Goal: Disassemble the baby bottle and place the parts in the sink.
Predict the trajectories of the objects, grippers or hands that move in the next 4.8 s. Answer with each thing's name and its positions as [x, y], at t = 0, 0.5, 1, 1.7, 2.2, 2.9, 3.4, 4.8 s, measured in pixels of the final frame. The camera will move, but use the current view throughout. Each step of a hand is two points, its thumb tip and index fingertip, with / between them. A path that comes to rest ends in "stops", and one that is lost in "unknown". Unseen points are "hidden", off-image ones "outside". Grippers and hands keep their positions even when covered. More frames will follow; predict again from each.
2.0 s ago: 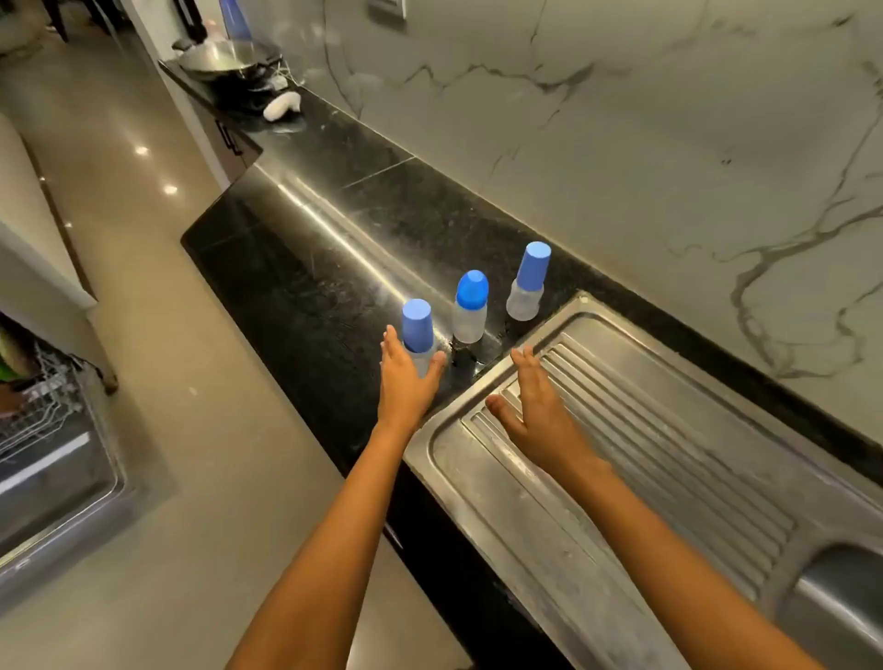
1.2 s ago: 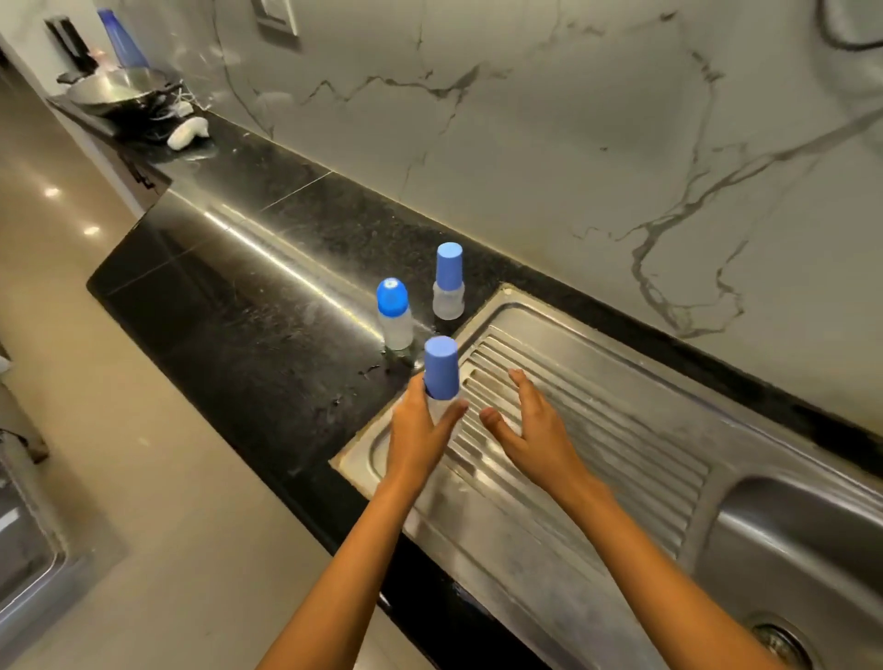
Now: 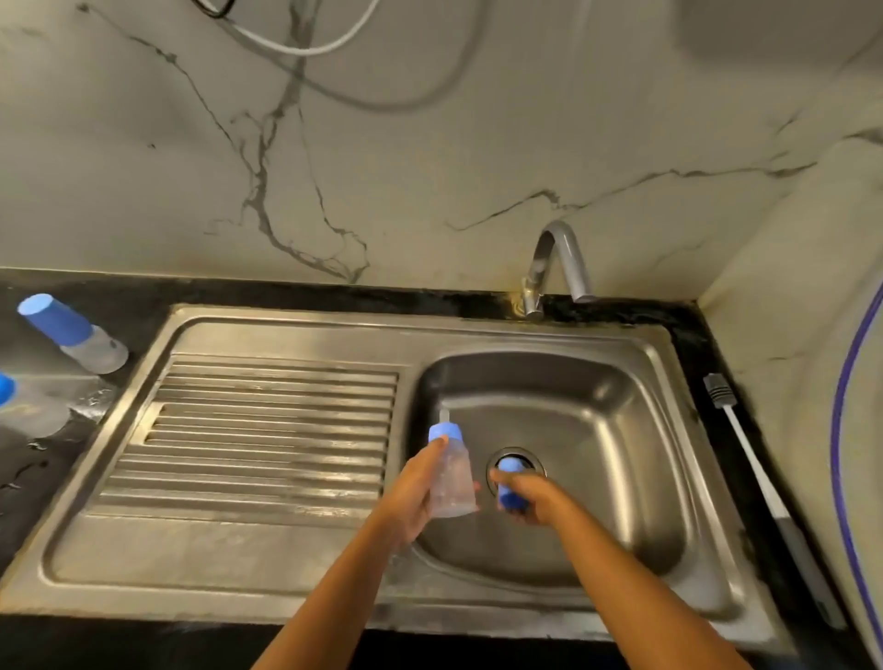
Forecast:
clear baby bottle body: [450, 481] [471, 491] [482, 454] [481, 467] [493, 463] [452, 477] [456, 508] [456, 508]
tall light blue bottle cap: [512, 483] [480, 514] stops
dark blue domed bottle cap: [4, 388] hidden hidden hidden hidden hidden hidden outside
light blue bottle collar ring: [444, 434] [482, 457] [501, 409] [559, 440] [578, 538] stops
clear bottle nipple: [444, 416] [493, 445] [513, 393] [495, 427] [512, 443] [500, 440] hidden hidden
left hand: [452, 437]/[469, 456] [501, 499]/[461, 470] [494, 432]/[522, 449] [486, 444]/[497, 457] [507, 466]/[491, 455] [465, 481]/[448, 474] [460, 451]/[431, 438] [40, 410]/outside
right hand: [482, 478]/[497, 487] [490, 419]/[492, 470] [505, 411]/[479, 394] [556, 451]/[550, 433] [522, 435]/[516, 442] [526, 434]/[518, 450] [492, 407]/[491, 418] [137, 431]/[150, 433]

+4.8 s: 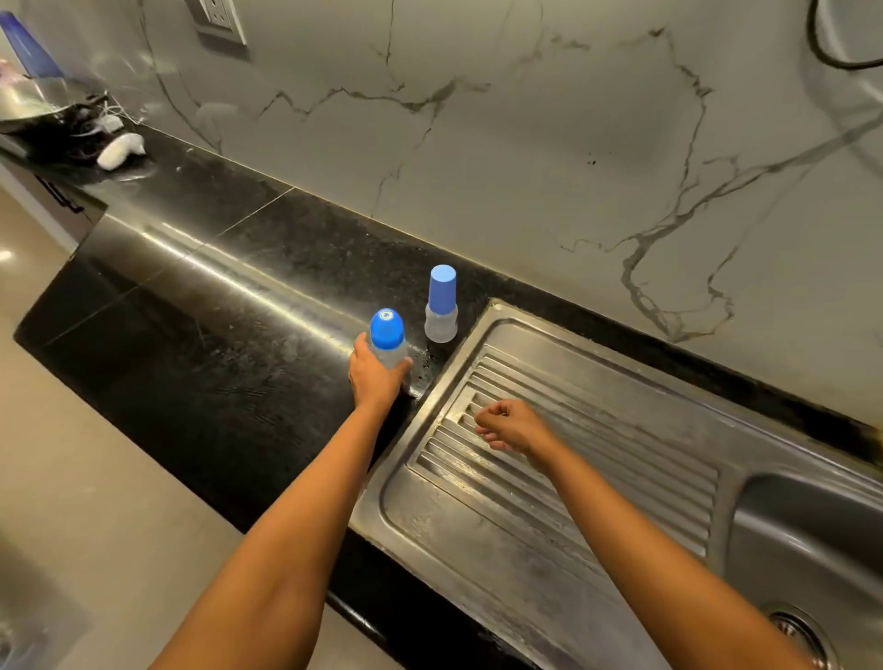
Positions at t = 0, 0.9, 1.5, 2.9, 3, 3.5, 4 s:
clear baby bottle body: [389, 358] [637, 472] [857, 625] outside outside outside [751, 600]
dark blue domed bottle cap: [386, 326] [652, 445] outside outside stops
bright blue bottle collar ring: hidden [665, 463] outside outside outside outside outside
left hand: [409, 363]/[370, 338] [636, 486]/[607, 437] [812, 566]/[857, 629] outside outside outside [811, 621]/[752, 590]
right hand: [478, 418]/[479, 421] [673, 430]/[666, 453] outside outside outside outside outside

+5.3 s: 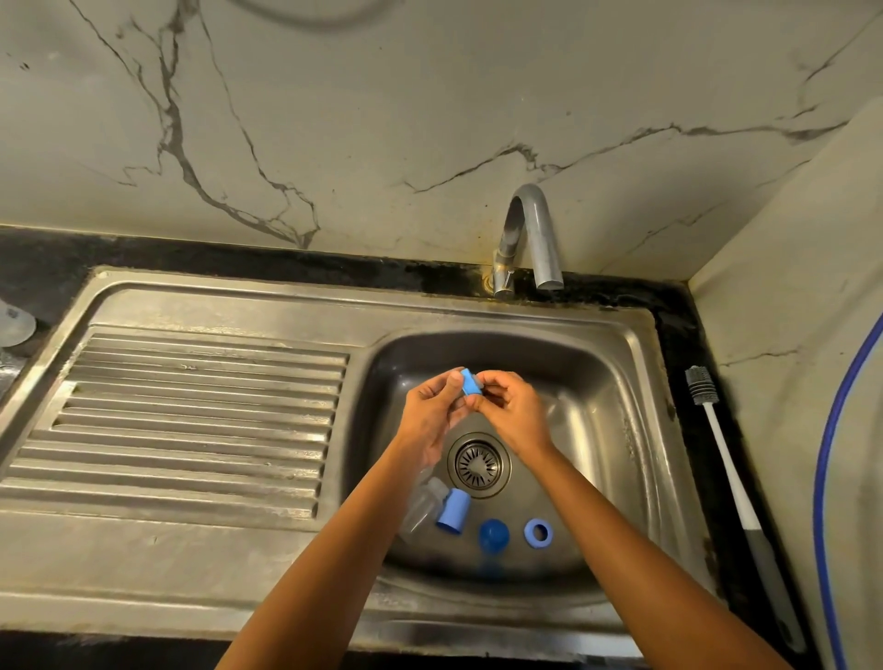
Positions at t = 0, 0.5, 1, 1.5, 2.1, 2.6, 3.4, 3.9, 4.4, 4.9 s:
clear printed baby bottle body: [12, 325] [12, 325] [12, 325] [12, 325] [12, 325] [12, 325] [12, 325] outside [65, 319] [262, 357]
tall light blue bottle cap: outside outside outside outside outside outside outside outside [27, 271] [322, 320]
bright blue bottle collar ring: [469, 383] [488, 389] [516, 416] stops
clear bottle nipple: [458, 378] [436, 411] [424, 424] [435, 412] [446, 425] stops
left hand: [460, 377]/[471, 376] [424, 387]/[450, 399] [426, 414]/[435, 418] [432, 411]/[445, 413] [420, 410]/[422, 420] [380, 376]/[385, 386] [38, 363]/[30, 378] outside [77, 319]/[56, 309] [288, 369]/[277, 347]
right hand: [468, 399]/[471, 380] [479, 398]/[483, 410] [489, 431]/[507, 422] [435, 423]/[438, 408] [454, 431]/[454, 427] [395, 360]/[390, 358] [78, 367]/[94, 369] [97, 372]/[103, 376] [167, 360]/[161, 363] [303, 321]/[308, 335]

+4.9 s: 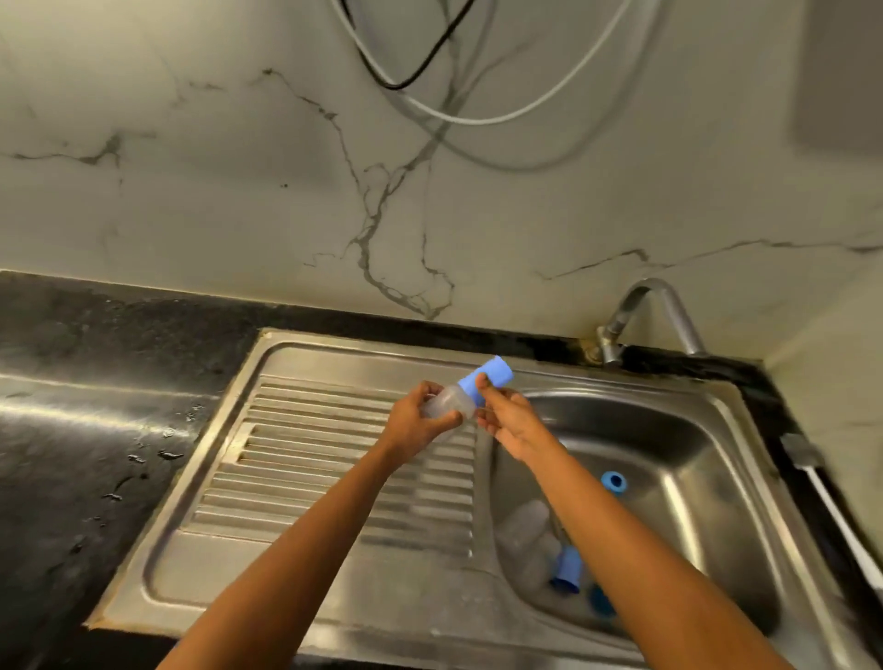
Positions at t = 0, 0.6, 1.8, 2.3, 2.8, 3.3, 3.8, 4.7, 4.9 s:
clear printed baby bottle body: [447, 405] [571, 469] [712, 459] [614, 467] [671, 473] stops
tall light blue bottle cap: [488, 377] [590, 436] [575, 531] stops
light blue bottle collar ring: hidden [551, 431] [602, 421] [609, 464] [598, 468] [603, 455] [617, 451] [655, 498] [625, 475]
clear bottle nipple: hidden [554, 415] [606, 412] [612, 466] [600, 462] [577, 451] [589, 444] [580, 514] [580, 514]
left hand: [462, 416]/[445, 399] [542, 444]/[567, 471] [588, 430]/[617, 460] [551, 471]/[513, 468] [573, 452]/[550, 457] [613, 448]/[622, 451] [633, 440]/[644, 448] [601, 469]/[604, 470] [599, 457]/[603, 456]
right hand: [475, 377]/[475, 389] [585, 411]/[576, 433] [636, 439]/[608, 404] [622, 475]/[623, 466] [619, 480]/[640, 462] [623, 466]/[633, 453] [633, 459]/[628, 462] [672, 516]/[673, 519] [661, 512]/[659, 513]

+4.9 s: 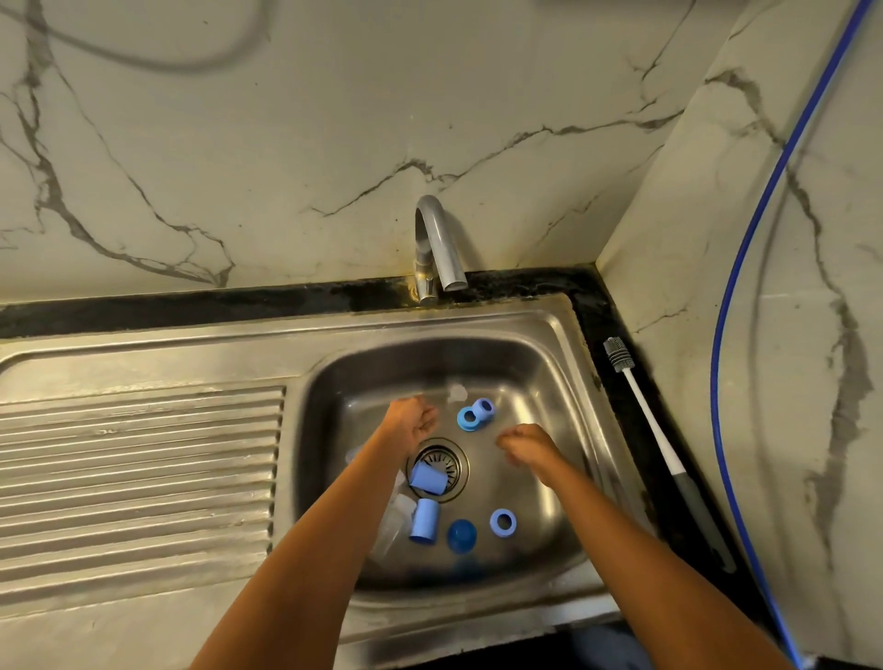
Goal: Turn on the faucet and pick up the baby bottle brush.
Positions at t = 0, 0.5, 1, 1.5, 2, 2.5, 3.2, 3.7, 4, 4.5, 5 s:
left hand: [427, 404]/[433, 402] [436, 320]/[428, 313] [433, 280]/[428, 288] [427, 281]/[426, 290] [426, 280]/[423, 291] [426, 298]/[426, 291] [427, 298]/[426, 285] [424, 279]/[420, 273] stops
right hand: [497, 444]/[496, 445] [468, 410]/[459, 411] [467, 400]/[462, 403] [460, 386]/[458, 392] [461, 387]/[458, 393] [470, 389]/[470, 394] [470, 391]/[471, 394] [469, 396]/[467, 395] [464, 390]/[462, 390] [455, 389]/[453, 390] [454, 389]/[453, 388]

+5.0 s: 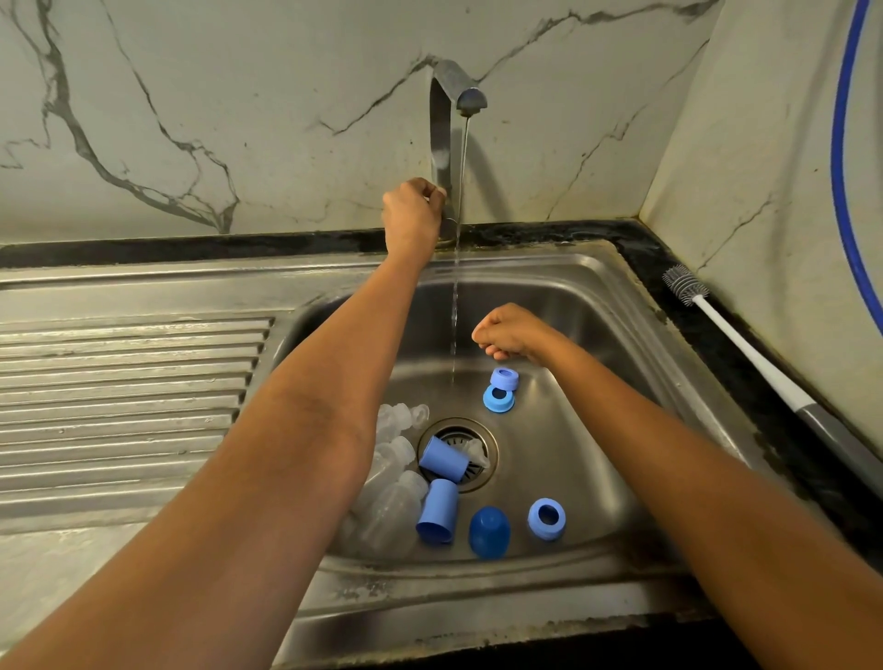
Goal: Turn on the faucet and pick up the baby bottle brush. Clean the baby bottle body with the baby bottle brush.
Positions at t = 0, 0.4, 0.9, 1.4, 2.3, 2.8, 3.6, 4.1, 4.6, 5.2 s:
clear printed baby bottle body: [392, 420] [392, 420] [392, 420] [392, 420] [388, 389] [462, 306] [454, 292] [459, 306] [426, 320] [455, 361]
white and grey bottle brush: [789, 392] [789, 392] [789, 392] [790, 391] [570, 380] [592, 370] [583, 376] [593, 377] [618, 393] [609, 423]
left hand: [435, 189]/[435, 193] [435, 189]/[435, 195] [425, 266]/[416, 273] [391, 413]/[371, 384] [407, 384]/[365, 366] [475, 287]/[442, 271] [480, 311]/[445, 267] [481, 332]/[440, 282] [459, 339]/[409, 294] [477, 387]/[439, 340]
right hand: [477, 337]/[476, 341] [478, 336]/[476, 340] [522, 338]/[523, 342] [714, 324]/[751, 315] [522, 345]/[524, 348] [575, 342]/[571, 332] [545, 340]/[543, 352] [550, 345]/[539, 367] [561, 363]/[545, 380] [554, 388]/[552, 421]

